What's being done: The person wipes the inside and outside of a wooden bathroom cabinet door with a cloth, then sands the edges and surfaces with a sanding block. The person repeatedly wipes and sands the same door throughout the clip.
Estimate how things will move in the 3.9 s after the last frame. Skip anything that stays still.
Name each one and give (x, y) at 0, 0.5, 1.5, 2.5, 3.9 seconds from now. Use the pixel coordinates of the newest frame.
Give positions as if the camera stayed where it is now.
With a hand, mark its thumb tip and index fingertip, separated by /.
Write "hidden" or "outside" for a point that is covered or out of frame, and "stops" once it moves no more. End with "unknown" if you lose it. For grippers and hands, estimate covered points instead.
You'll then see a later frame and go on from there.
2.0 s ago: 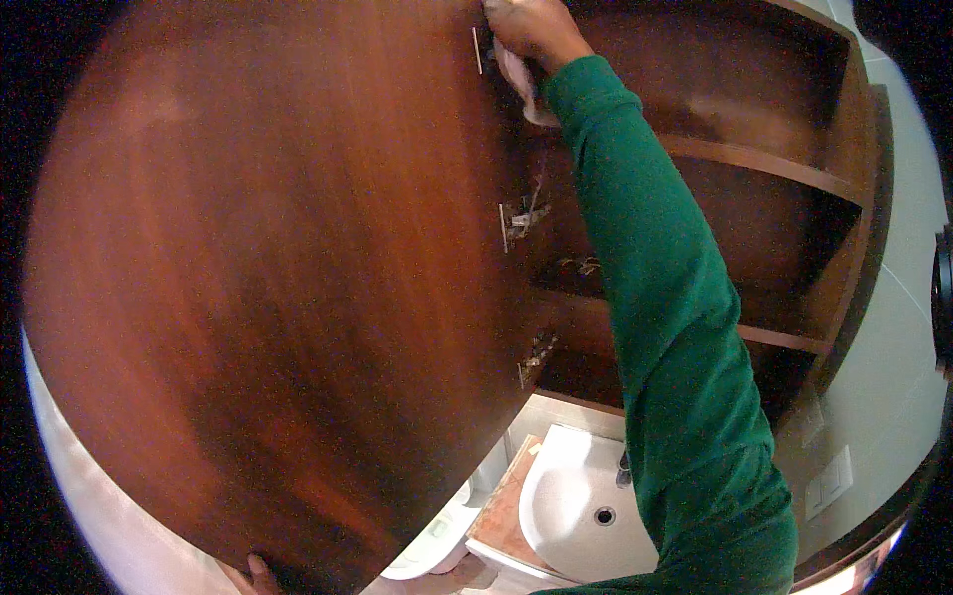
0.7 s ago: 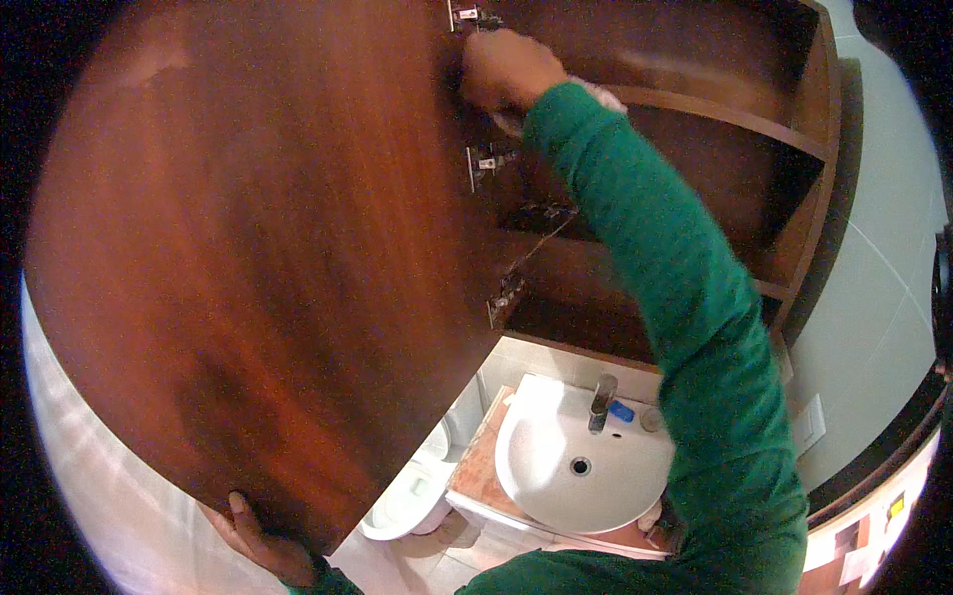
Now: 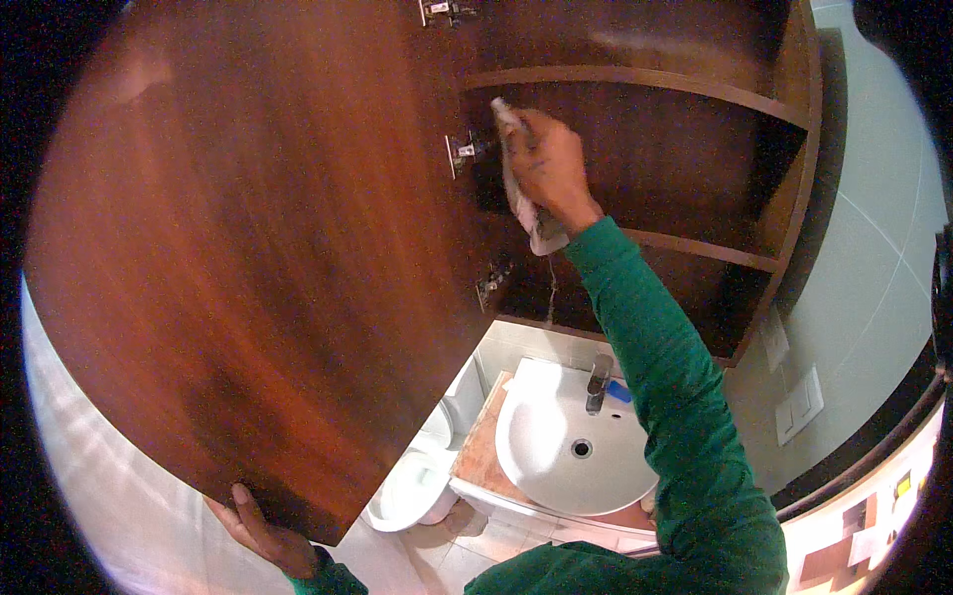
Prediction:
white cloth rag: (524, 201) (496, 189) (442, 163) (450, 120) (455, 264)
left hand: (231, 487)/(205, 456) (233, 486)/(201, 455) (243, 512)/(206, 486) (245, 489)/(209, 461) (229, 502)/(199, 469)
right hand: (506, 130)/(507, 117) (475, 143)/(463, 125) (438, 87)/(439, 78) (447, 48)/(460, 44) (465, 197)/(464, 178)

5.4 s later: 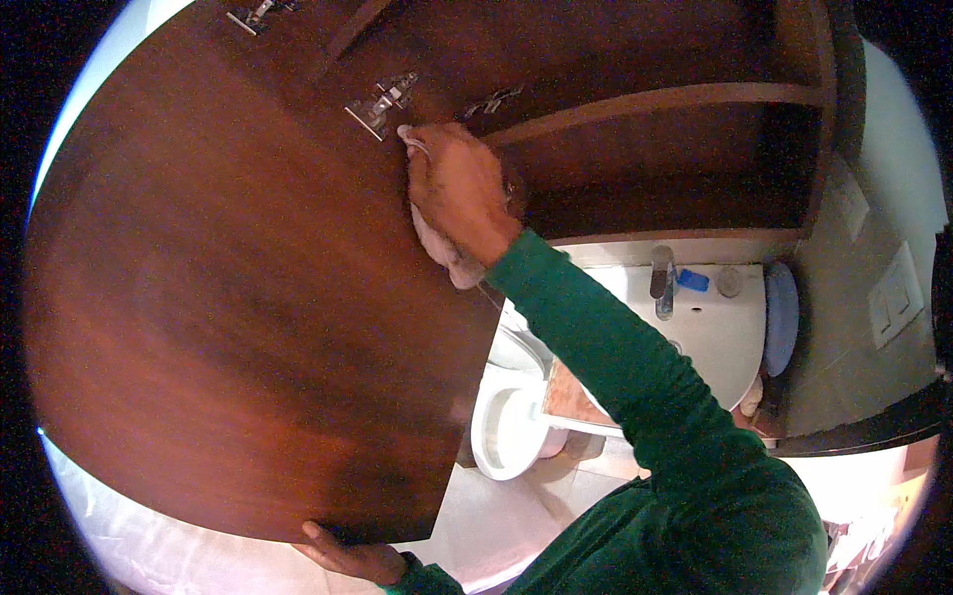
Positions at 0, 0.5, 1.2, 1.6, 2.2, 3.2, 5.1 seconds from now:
wooden cabinet door: (246, 290) (241, 291) (254, 294) (252, 295) (258, 289) (262, 300) (284, 309)
white cloth rag: (436, 238) (440, 120) (499, 33) (459, 95) (442, 130) (441, 260) (536, 249)
left hand: (303, 527)/(281, 508) (306, 526)/(282, 507) (311, 533)/(288, 514) (309, 532)/(288, 518) (308, 538)/(290, 519) (311, 528)/(279, 504) (314, 549)/(285, 530)
right hand: (418, 150)/(407, 134) (386, 76)/(361, 68) (401, 76)/(384, 82) (390, 84)/(381, 83) (380, 83)/(363, 73) (428, 190)/(424, 167) (501, 210)/(491, 199)

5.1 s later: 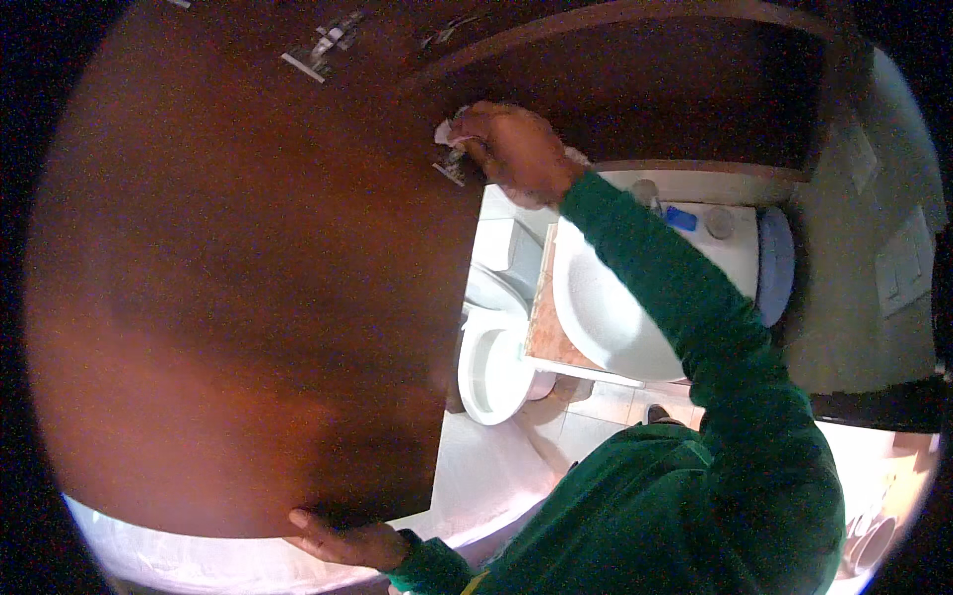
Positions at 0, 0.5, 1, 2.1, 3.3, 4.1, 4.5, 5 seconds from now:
wooden cabinet door: (238, 268) (238, 255) (221, 298) (161, 326) (131, 366) (131, 406) (111, 498) (115, 529)
white cloth rag: (506, 181) (481, 234) (525, 408) (600, 364) (599, 375) (619, 459) (630, 474) (660, 543)
left hand: (287, 518)/(263, 497) (321, 487)/(291, 476) (353, 512)/(359, 496) (158, 465)/(188, 441) (131, 458)/(130, 427) (62, 418)/(59, 381) (131, 516)/(99, 464) unknown
right hand: (466, 139)/(455, 128) (480, 176)/(481, 169) (478, 383)/(478, 376) (560, 329)/(559, 315) (578, 353)/(574, 338) (591, 415)/(598, 402) (617, 434)/(625, 409) (678, 500)/(648, 479)

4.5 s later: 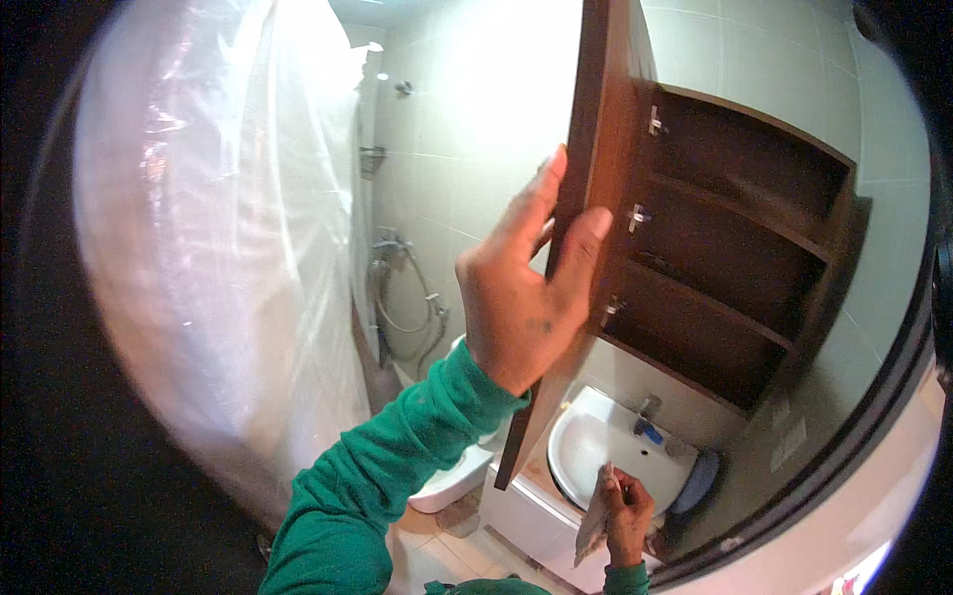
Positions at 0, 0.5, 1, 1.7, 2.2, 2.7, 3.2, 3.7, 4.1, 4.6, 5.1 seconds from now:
wooden cabinet door: (603, 193) (711, 270) (750, 287) (792, 302) (796, 312) (794, 310) (792, 308) (788, 302) (782, 298) (795, 292) (793, 293)
white cloth rag: (593, 521) (645, 531) (681, 527) (676, 542) (766, 553) (813, 542) (794, 419) (727, 487) (762, 458) (836, 384) (905, 291)
left hand: (598, 214)/(552, 153) (750, 387)/(771, 327) (775, 455)/(831, 380) (857, 84)/(830, 36) (820, 33)/(815, 35) unknown
right hand: (609, 478)/(608, 475) (662, 500)/(660, 470) (702, 507)/(708, 477) (724, 516)/(739, 496) (798, 551)/(824, 539) (812, 565)/(847, 551) (783, 419)/(805, 411) (766, 454)/(787, 450) (764, 457)/(790, 450) (849, 369)/(866, 369) (900, 198)/(921, 217)

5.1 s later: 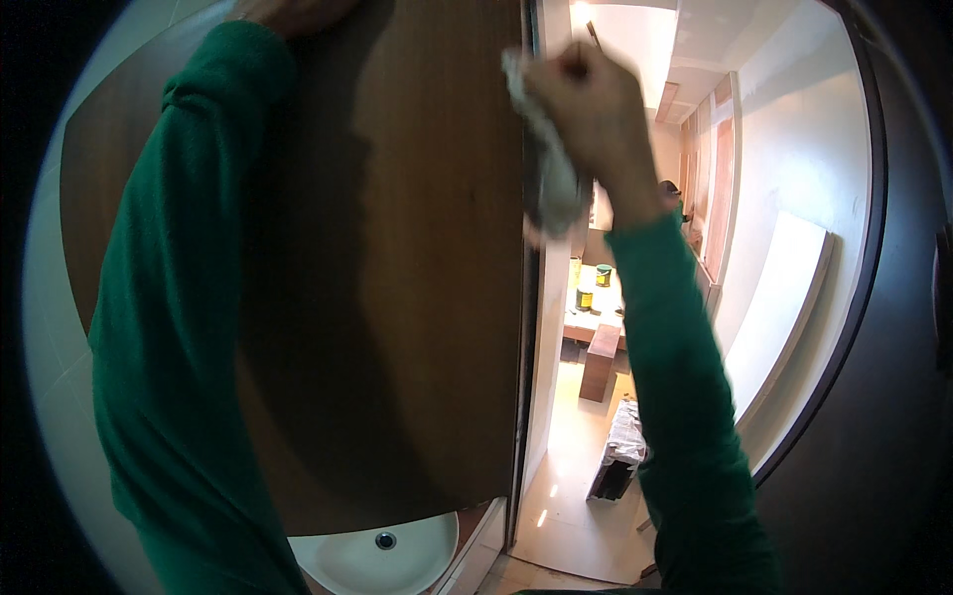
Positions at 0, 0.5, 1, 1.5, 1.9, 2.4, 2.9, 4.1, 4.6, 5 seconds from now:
wooden cabinet door: (320, 260) (320, 253) (323, 258) (283, 252) (283, 252) (283, 252) (272, 277) (276, 260) (299, 261) (259, 295)
white cloth rag: (548, 164) (551, 95) (555, 414) (605, 431) (582, 450) (531, 454) (491, 430) (445, 152) (480, 89) (486, 327)
left hand: outside outside outside (607, 530)/(611, 472) (562, 484)/(575, 442) (317, 144)/(316, 83) (469, 15)/outside outside outside outside
right hand: (520, 77)/(541, 85) outside/(537, 11) (566, 362)/(570, 362) (665, 407)/(640, 395) (618, 461)/(629, 409) (565, 445)/(572, 419) (513, 403)/(505, 370) (494, 52)/(479, 31) outside (496, 252)/(488, 235)

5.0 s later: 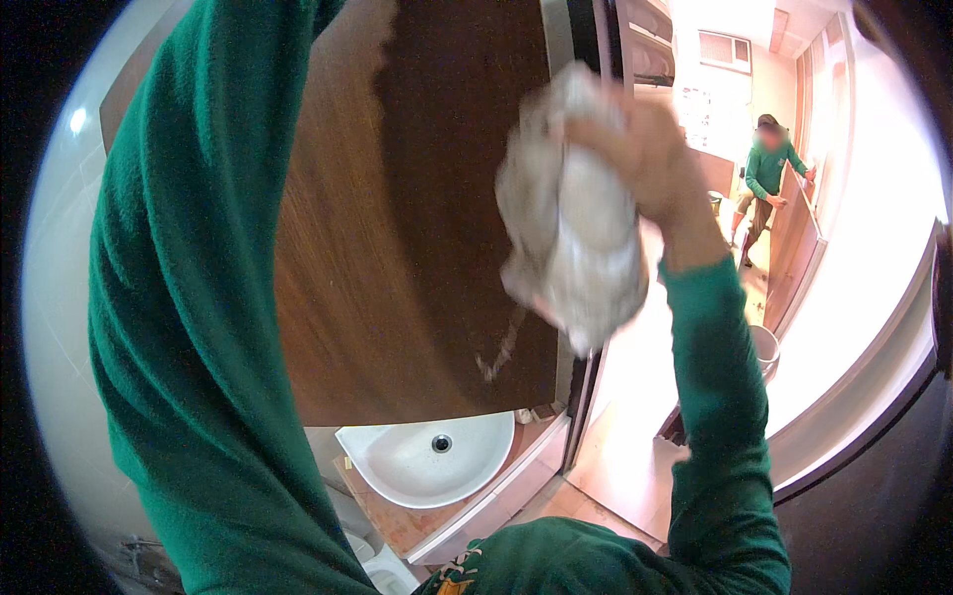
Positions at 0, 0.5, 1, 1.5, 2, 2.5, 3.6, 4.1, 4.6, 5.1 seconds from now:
wooden cabinet door: (350, 186) (365, 172) (320, 157) (316, 168) (430, 291) (430, 291) (430, 291) (318, 206) (350, 208) (385, 213)
white cloth rag: (572, 216) (564, 388) (548, 388) (539, 396) (614, 430) (441, 478) (332, 575) hidden hidden hidden
sanding block with dark sandpaper: hidden hidden hidden hidden hidden hidden hidden (583, 457) (660, 395) (676, 391)
left hand: outside outside (575, 138)/(569, 40) (556, 75)/outside (524, 474)/(514, 468) (385, 496)/(374, 484) (93, 422)/(63, 392) (589, 401)/(620, 311) unknown
right hand: (568, 123)/(563, 111) (570, 342)/(556, 318) (568, 346)/(556, 320) (563, 353)/(546, 322) (603, 394)/(598, 381) (447, 470)/(442, 461) (543, 449)/(546, 444) (590, 450)/(578, 451) (694, 402)/(661, 366) (698, 408)/(683, 350)

